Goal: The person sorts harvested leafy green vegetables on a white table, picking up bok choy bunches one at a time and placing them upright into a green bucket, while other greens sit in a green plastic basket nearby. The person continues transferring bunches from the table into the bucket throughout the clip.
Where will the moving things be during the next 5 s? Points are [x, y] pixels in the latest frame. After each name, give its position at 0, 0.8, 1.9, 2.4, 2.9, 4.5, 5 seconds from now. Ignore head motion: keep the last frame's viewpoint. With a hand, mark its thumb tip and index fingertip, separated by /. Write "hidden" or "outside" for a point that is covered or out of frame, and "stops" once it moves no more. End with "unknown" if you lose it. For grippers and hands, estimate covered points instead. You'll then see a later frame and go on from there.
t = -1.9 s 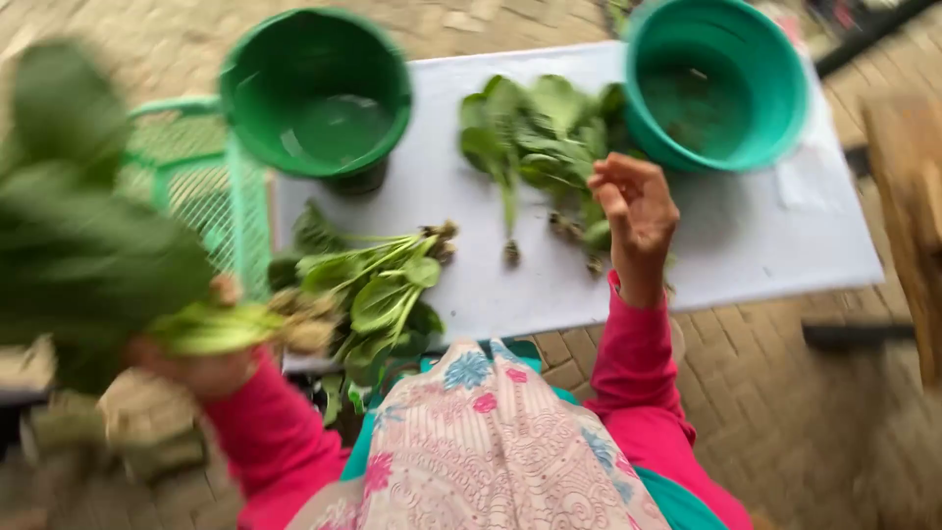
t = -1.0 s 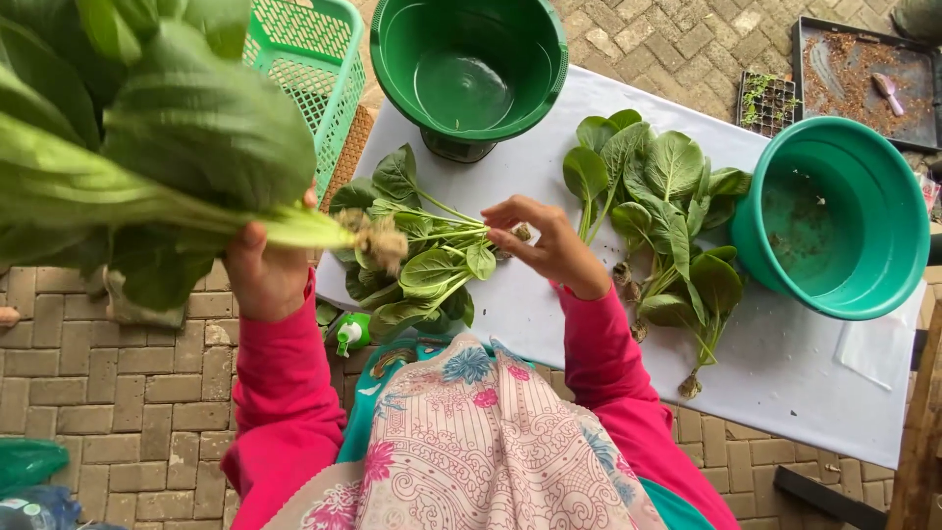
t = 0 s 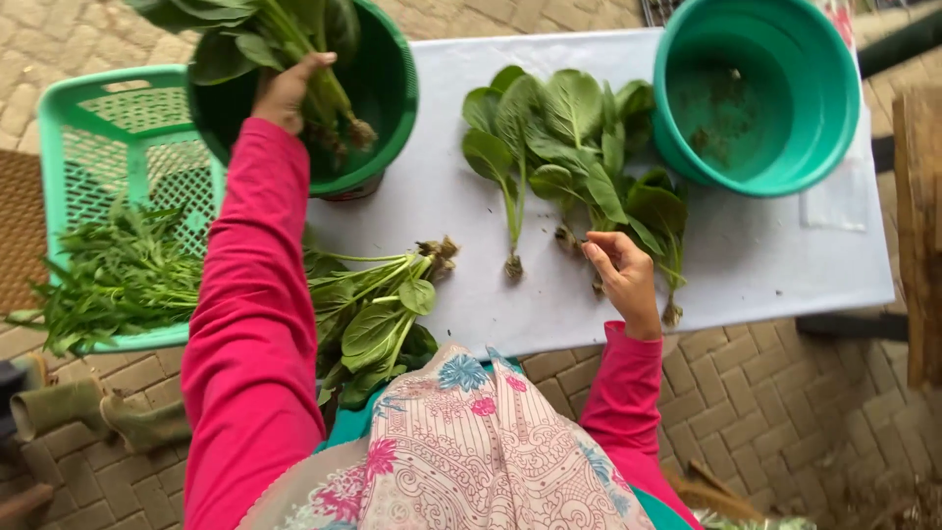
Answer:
large bok choy bunch: [291, 44] [318, 105] stops
single bok choy plant: [500, 147] [500, 147] [443, 161] [171, 158] [301, 112] hidden hidden
left hand: [330, 58]/[318, 45] [302, 164]/[256, 123] [458, 291]/[435, 222] [281, 134]/[287, 127] [289, 77]/[272, 78] [292, 321]/[269, 301] [302, 355]/[276, 339]
right hand: [591, 248]/[590, 237] [516, 232]/[545, 215] [492, 252]/[484, 231] [513, 231]/[516, 198] [691, 232]/[703, 217] unknown

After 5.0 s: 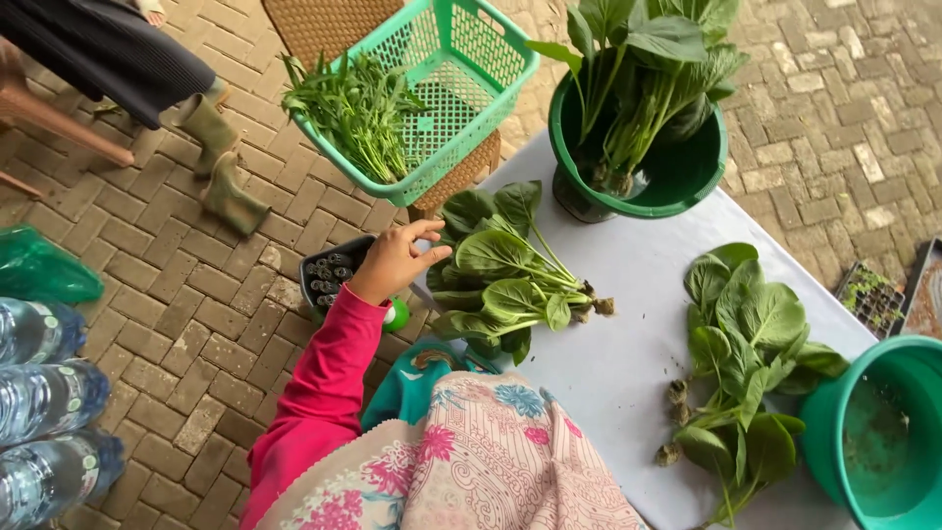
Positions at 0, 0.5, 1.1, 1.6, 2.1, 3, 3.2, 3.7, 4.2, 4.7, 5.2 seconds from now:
single bok choy plant: [762, 453] [762, 453] [762, 453] [762, 453] [735, 432] outside outside [639, 103] [582, 98] stops
left hand: [447, 251]/[438, 223] [431, 267]/[424, 233] [420, 293]/[415, 256] [526, 323]/[537, 312] [608, 369]/[619, 360] [584, 379]/[597, 369] [563, 368]/[576, 357] [523, 339]/[534, 325] [540, 342]/[553, 331] [565, 364]/[578, 356] [569, 373]/[581, 363]

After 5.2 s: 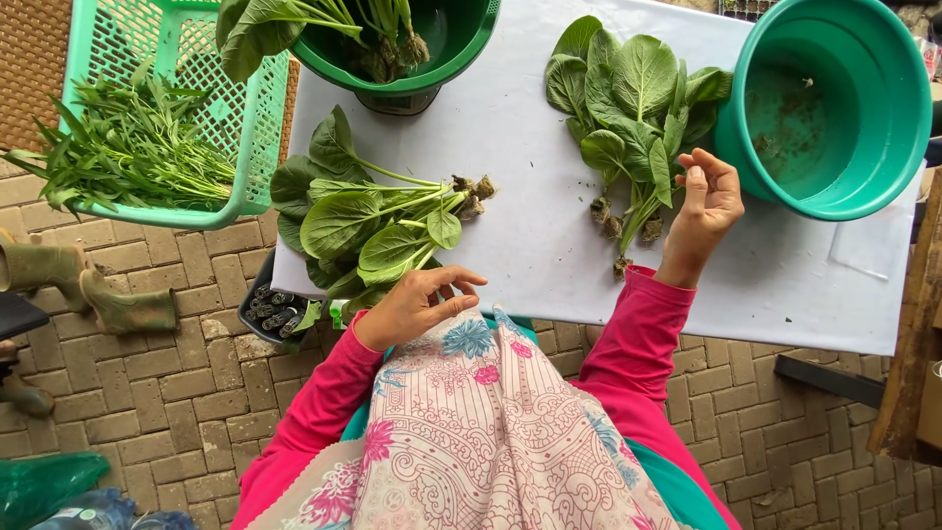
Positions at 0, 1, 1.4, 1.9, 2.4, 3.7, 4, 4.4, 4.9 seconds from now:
large bok choy bunch: [386, 25] [386, 25] [386, 25] [386, 25] [386, 25] [386, 25] [386, 25] outside outside
broad-leaved bok choy bunch: [626, 118] [633, 114] [637, 119] [628, 123] [639, 114] [614, 105] [620, 94] [443, 80] [105, 192]
left hand: [471, 302]/[481, 283] [607, 263]/[610, 237] [610, 183]/[597, 158] [617, 173]/[588, 150] [656, 171]/[622, 149] [624, 169]/[624, 159] [627, 188]/[625, 161] [486, 215]/[507, 151] [230, 250]/[216, 192]
right hand: [696, 166]/[697, 154] [626, 214]/[648, 214] [657, 232]/[654, 221] [655, 182]/[661, 170] [638, 198]/[661, 167] [633, 189]/[635, 172] [646, 192]/[647, 158] [636, 41]/[618, 31] [369, 37]/outside

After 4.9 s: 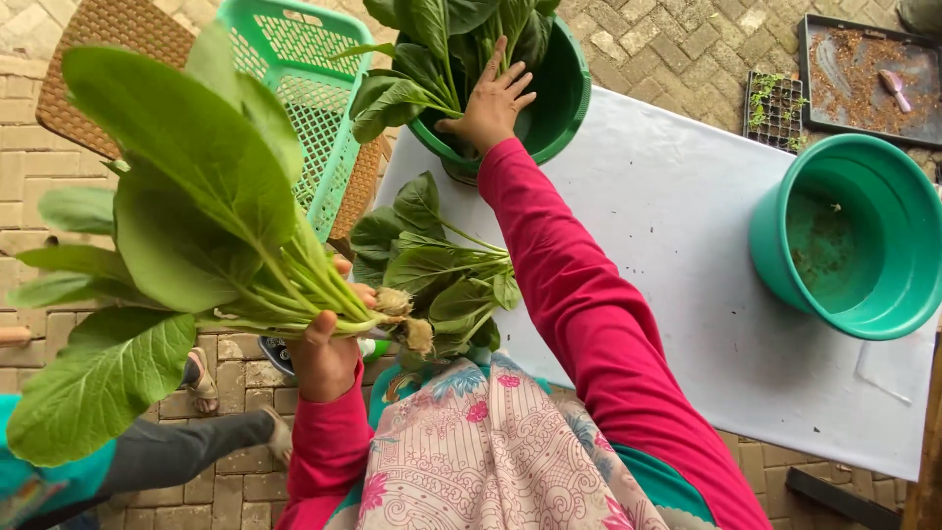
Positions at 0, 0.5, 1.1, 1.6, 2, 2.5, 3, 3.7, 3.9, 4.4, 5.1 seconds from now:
large bok choy bunch: [471, 32] [489, 38] [494, 40] [521, 64] [612, 109] [764, 251] [680, 221] [672, 211] stops
single bok choy plant: [400, 96] [421, 79] [429, 56] [449, 43] [482, 94] [604, 191] [591, 149] stops
broad-leaved bok choy bunch: [213, 243] [199, 242] [223, 240] [239, 231] [258, 212] [296, 187] [350, 97] [485, 30] [487, 65] [471, 109] [471, 109]
left hand: [327, 315]/[314, 257] [296, 301]/[288, 260] [314, 295]/[297, 254] [326, 288]/[312, 250] [346, 281]/[334, 240] [357, 262]/[342, 217] [419, 133]/[390, 83] [498, 99]/[478, 68] [471, 115]/[444, 84] [388, 162]/[372, 128] [339, 236]/[327, 215]
right hand: [441, 123]/[510, 38] [459, 98]/[530, 49] [476, 96]/[509, 75] [519, 85]/[544, 42] [597, 143]/[653, 77] [728, 319]/[780, 281] [657, 277]/[698, 262] [683, 283]/[723, 266] [680, 282]/[716, 263] [662, 269]/[682, 252] [574, 269]/[592, 238]

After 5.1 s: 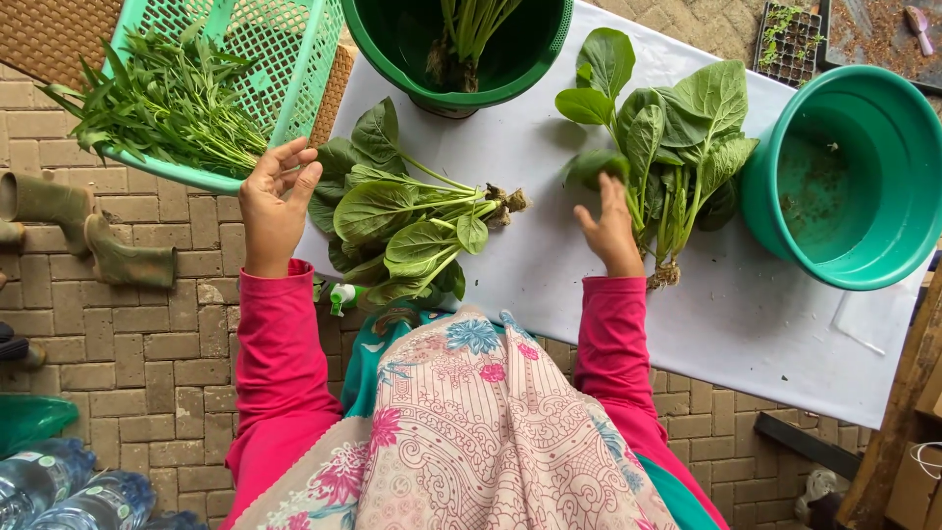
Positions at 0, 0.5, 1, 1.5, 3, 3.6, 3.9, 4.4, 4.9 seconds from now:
broad-leaved bok choy bunch: [468, 29] [468, 29] [468, 29] [468, 29] [491, 2] [814, 174] [860, 336] [794, 394] [763, 336]
left hand: [317, 166]/[304, 141] [318, 180]/[306, 155] [325, 186]/[313, 160] [329, 190]/[317, 165] [354, 213]/[343, 185] [443, 222]/[439, 179] [472, 229]/[480, 185] [484, 227]/[493, 180] [484, 227]/[491, 182]
right hand: [573, 215]/[593, 183] [562, 217]/[563, 203] [555, 216]/[556, 200] [545, 211]/[546, 194] [467, 3]/outside [713, 202]/[752, 206] [780, 336]/[800, 346] [763, 370]/[750, 371] [719, 322]/[712, 322]

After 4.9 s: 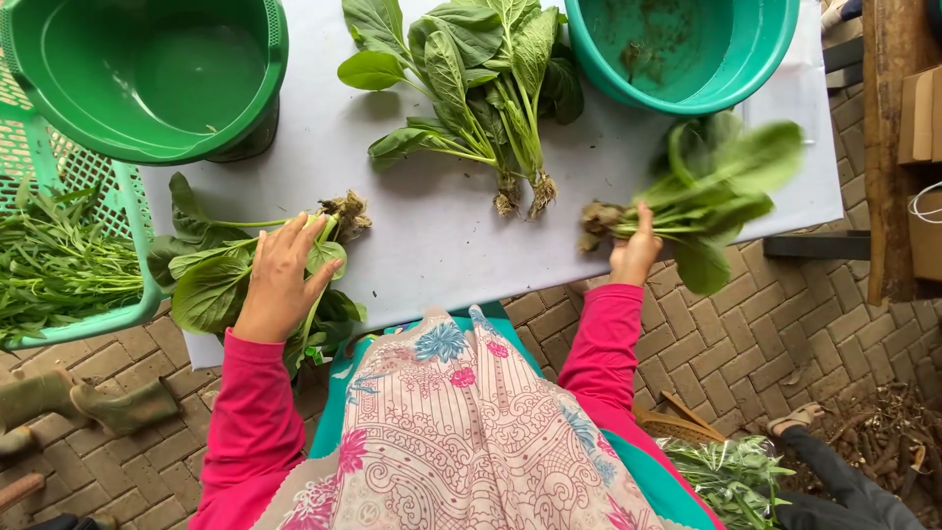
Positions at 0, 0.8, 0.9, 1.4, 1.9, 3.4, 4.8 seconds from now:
broad-leaved bok choy bunch: [699, 199] [677, 197] stops
round-leaved bok choy bunch: [253, 265] [253, 265] [253, 265] [235, 284] [228, 290] [258, 281] [221, 288]
left hand: [338, 264]/[318, 219] [402, 343]/[413, 315] [409, 334]/[418, 312] [358, 321]/[365, 308] [352, 321]/[359, 307] [392, 320]/[412, 313] [296, 271]/[290, 264]
right hand: [656, 206]/[653, 207] [543, 232]/[556, 222] [455, 240]/[450, 201] [352, 240]/[301, 217] [330, 247]/[317, 244] [324, 184]/[332, 185] [291, 191]/[298, 198]

